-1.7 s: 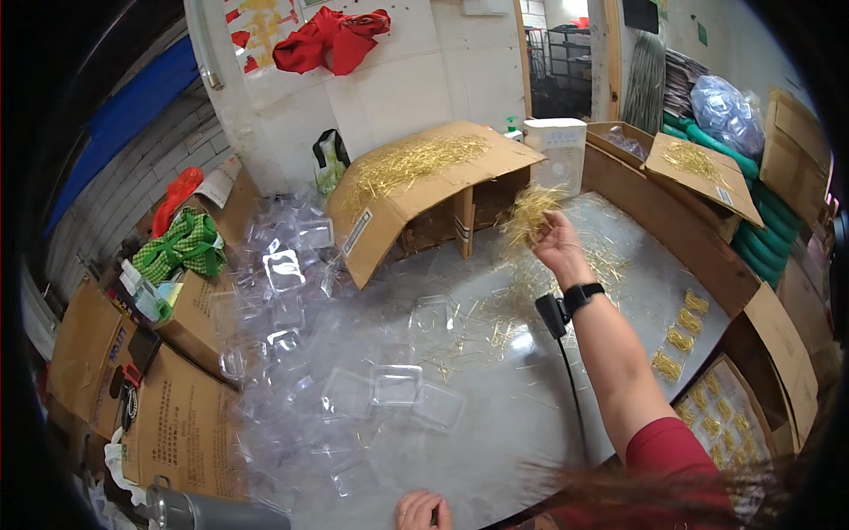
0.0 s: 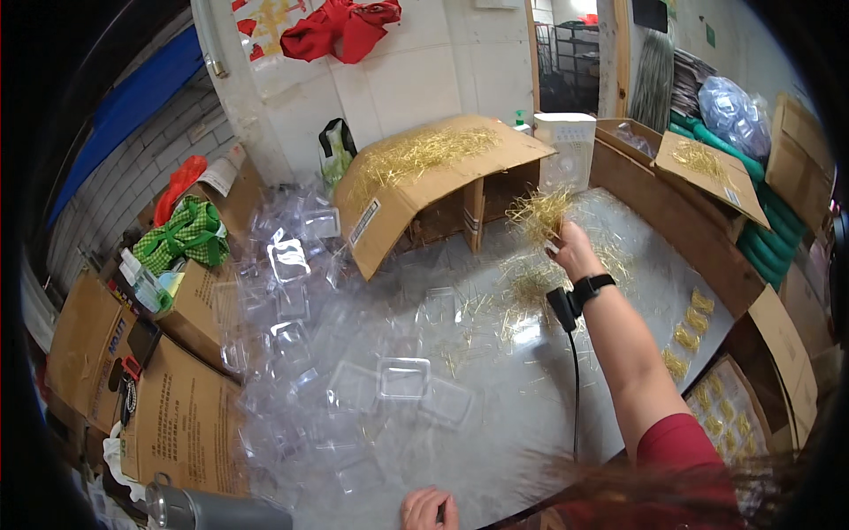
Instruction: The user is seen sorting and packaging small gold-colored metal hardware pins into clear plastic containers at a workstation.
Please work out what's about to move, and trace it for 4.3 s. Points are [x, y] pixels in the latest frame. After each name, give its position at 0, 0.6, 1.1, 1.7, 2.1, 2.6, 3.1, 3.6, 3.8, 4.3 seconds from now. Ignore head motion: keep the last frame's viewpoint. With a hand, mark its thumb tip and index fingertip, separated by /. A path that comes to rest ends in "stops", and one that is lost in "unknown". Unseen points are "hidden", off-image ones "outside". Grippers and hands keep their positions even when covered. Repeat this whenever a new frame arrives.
bunch of gold pins: [541, 216] [492, 226] [527, 285] [511, 354] [511, 407] [519, 393] [501, 407] [502, 402] [515, 397] [528, 382]
left hand: [434, 514]/[429, 509] [500, 525]/[501, 513] [603, 461]/[618, 433] [619, 442]/[629, 421] [625, 446]/[638, 420] [622, 453]/[629, 432] [626, 445]/[642, 418] [630, 447]/[646, 419] [632, 441]/[645, 414] [643, 439]/[653, 414]
right hand: [528, 212]/[521, 213] [520, 218]/[492, 219] [535, 250]/[522, 251] [538, 364]/[515, 325] [543, 395]/[526, 387] [542, 380]/[520, 358] [521, 391]/[505, 378] [510, 374]/[503, 363] [530, 382]/[510, 366] [562, 380]/[531, 356]

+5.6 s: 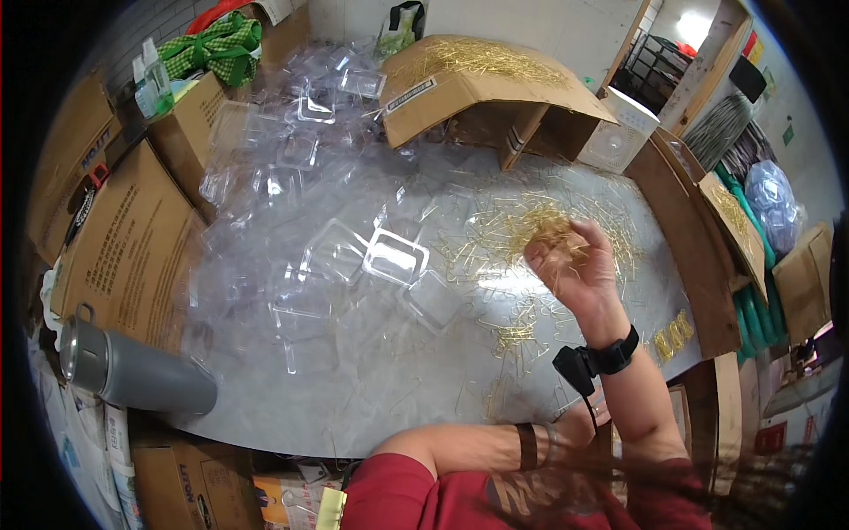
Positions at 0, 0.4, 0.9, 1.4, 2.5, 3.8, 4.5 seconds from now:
bunch of gold pins: [557, 244] [569, 247] [607, 263] [599, 298] [644, 259] [639, 257] [553, 226]
left hand: [594, 415]/[617, 400] [593, 432]/[604, 419] [585, 434]/[596, 423] [584, 439]/[591, 427] [578, 444]/[583, 432] [599, 370]/[597, 367] [424, 430]/[406, 403]
right hand: [588, 216]/[565, 214] [603, 263]/[571, 212] [628, 257]/[598, 229] [623, 298]/[615, 278] [645, 255]/[639, 238] [646, 237]/[635, 225] [559, 204]/[550, 209]

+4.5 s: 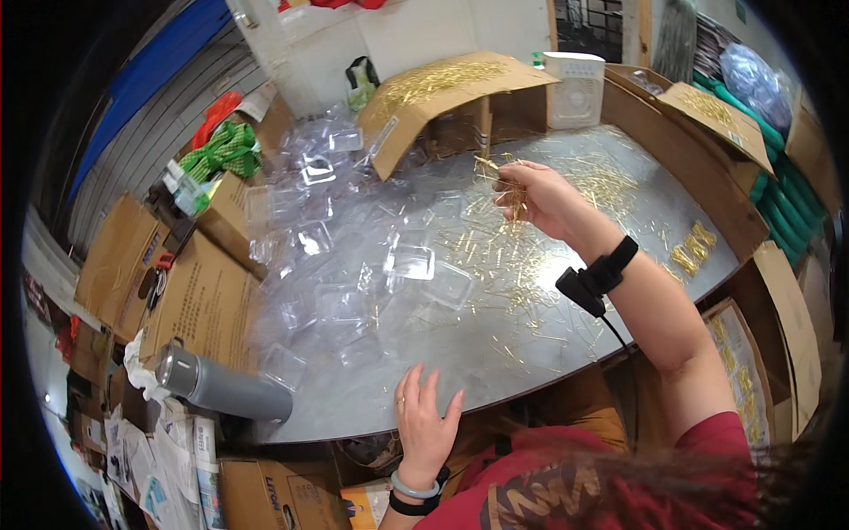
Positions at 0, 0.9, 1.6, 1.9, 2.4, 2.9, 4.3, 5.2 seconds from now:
bunch of gold pins: [507, 189] [442, 351] stops
clear pack of gold pins: [668, 276] [668, 276] [668, 276] [668, 276] [668, 276] [668, 276] [668, 276] [642, 292]
left hand: [460, 394]/[438, 373] [431, 407]/[374, 387] [495, 395]/[490, 363] [536, 404]/[535, 357] [518, 382]/[511, 340] [513, 382]/[504, 340] [545, 385]/[535, 345] [537, 380]/[525, 343]
right hand: [501, 170]/[498, 177] [453, 328]/[423, 326] [701, 361]/[705, 356] [646, 365]/[652, 359] [659, 350]/[667, 348] [649, 360]/[654, 357] [685, 293]/[693, 284] [663, 300]/[666, 284]

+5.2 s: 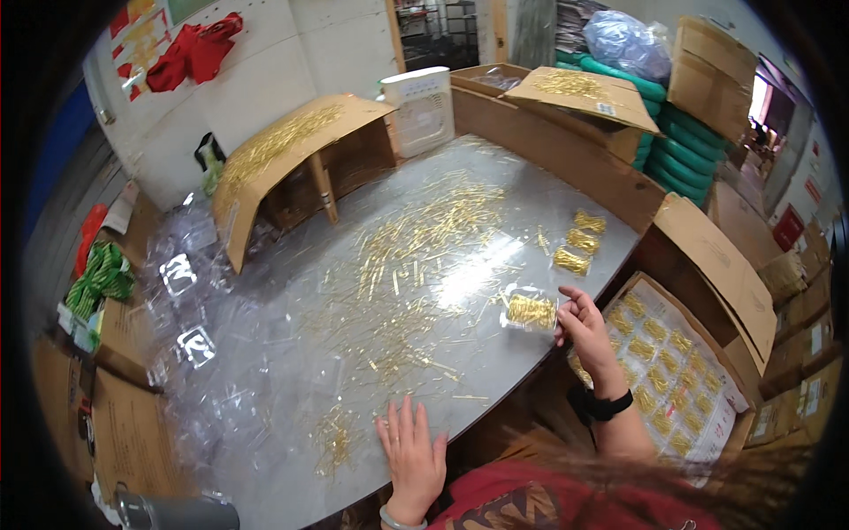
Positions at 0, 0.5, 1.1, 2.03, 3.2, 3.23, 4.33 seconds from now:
clear pack of gold pins: [531, 311] [466, 411] [543, 335] [566, 290] [566, 293] [570, 295] [705, 453]
clear pack of gold pins: [572, 261] [572, 261] [572, 261] [572, 261] [579, 266] [583, 266] [718, 432]
left hand: [442, 436]/[417, 405] [422, 405]/[425, 405] [376, 421]/[356, 404] [493, 429]/[465, 389] [492, 428]/[464, 389] [491, 428]/[464, 389] [469, 418]/[445, 375]
right hand: [558, 310]/[558, 290] [496, 393]/[482, 369] [569, 332]/[567, 310] [589, 287]/[584, 287] [589, 281]/[586, 288] [594, 283]/[590, 290] [716, 449]/[715, 453]

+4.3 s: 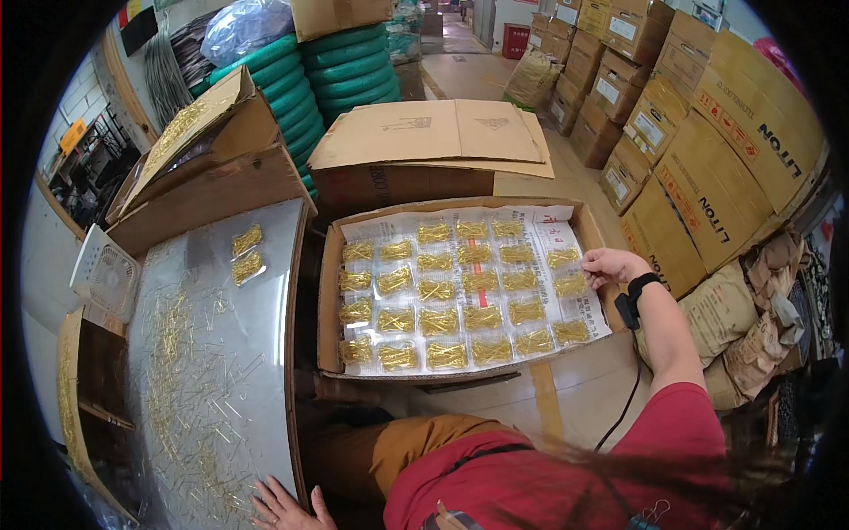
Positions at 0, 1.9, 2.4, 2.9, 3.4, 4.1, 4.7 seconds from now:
clear pack of gold pins: [570, 285] hidden hidden hidden [562, 301] stops
clear pack of gold pins: [247, 268] [247, 268] [268, 258] [291, 261] [527, 239] [551, 248] [550, 252]
clear pack of gold pins: [247, 240] [247, 240] [263, 231] [286, 233] [522, 208] [547, 226] [545, 234]
left hand: [316, 487]/[265, 477] [335, 483]/[283, 474] unknown
right hand: [581, 266]/[584, 270] [290, 238]/[297, 245] [273, 238]/[281, 243] [302, 235]/[307, 243] [539, 217]/[543, 223] [561, 234]/[565, 237] [559, 243]/[562, 246]

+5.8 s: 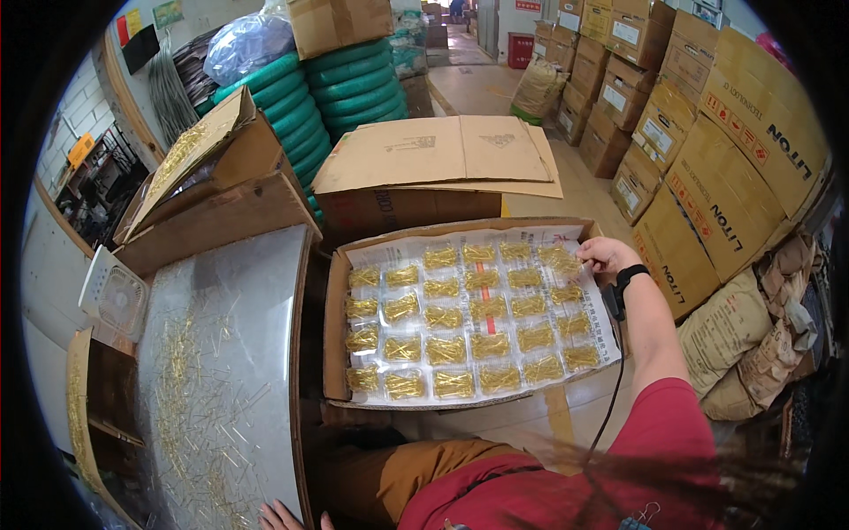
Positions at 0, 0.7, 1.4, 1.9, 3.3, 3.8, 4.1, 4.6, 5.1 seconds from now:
clear pack of gold pins: [564, 264] [594, 270] [585, 269] [581, 272] hidden [584, 263] [584, 263] hidden hidden
left hand: [324, 512]/[272, 502] [323, 515]/[270, 503] [322, 515]/[269, 504] [322, 516]/[270, 505] [323, 515]/[269, 504] [325, 515]/[272, 504] [325, 509]/[273, 497] [333, 506]/[279, 497] outside
right hand: [574, 253]/[579, 255] [587, 254]/[589, 251] [578, 254]/[574, 248] [568, 260]/[572, 242] [564, 307]/[546, 258] [573, 302]/[565, 289] [584, 311]/[577, 308] [443, 312]/[443, 310] [303, 517]/[275, 515]

